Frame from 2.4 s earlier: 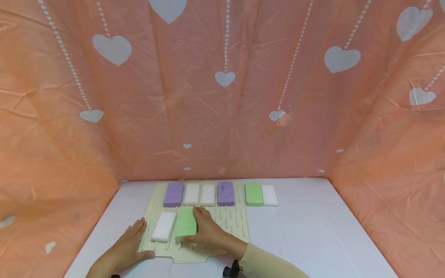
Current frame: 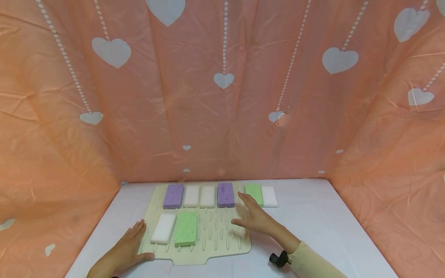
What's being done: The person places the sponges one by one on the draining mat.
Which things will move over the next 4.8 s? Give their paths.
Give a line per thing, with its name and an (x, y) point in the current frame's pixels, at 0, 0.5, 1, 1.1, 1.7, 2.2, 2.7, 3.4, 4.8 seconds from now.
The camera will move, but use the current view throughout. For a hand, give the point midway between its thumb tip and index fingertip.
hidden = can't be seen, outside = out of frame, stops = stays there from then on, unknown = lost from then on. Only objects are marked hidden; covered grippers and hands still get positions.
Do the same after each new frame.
white sponge: (270, 196) (270, 196) (270, 196) (270, 196) (270, 196) (270, 196) (269, 196) (272, 197) (247, 207)
right hand: (232, 207) (251, 202) (262, 198) (262, 197) (267, 195) (267, 195) (267, 196) (271, 197) (246, 208)

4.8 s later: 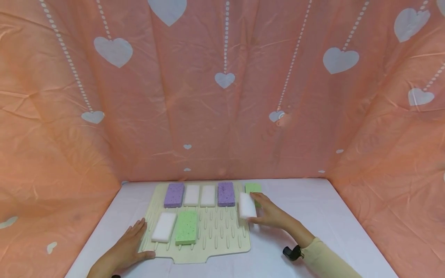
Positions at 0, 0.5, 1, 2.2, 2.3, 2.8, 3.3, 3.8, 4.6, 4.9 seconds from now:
white sponge: (248, 206) (237, 216) (226, 221) (212, 225) (211, 225) (208, 225) stops
right hand: (246, 207) (235, 216) (225, 221) (209, 224) (209, 224) (206, 226) (205, 225) (212, 220) (232, 208) (240, 203)

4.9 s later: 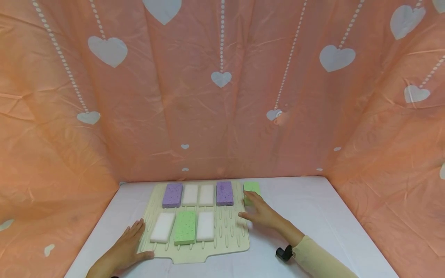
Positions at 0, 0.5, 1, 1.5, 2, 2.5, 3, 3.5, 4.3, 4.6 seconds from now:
green sponge: (252, 189) (252, 189) (252, 189) (252, 193) (252, 193) (252, 193) (251, 198) (250, 203) (237, 215) (231, 220)
right hand: (238, 202) (248, 198) (252, 194) (253, 192) unknown

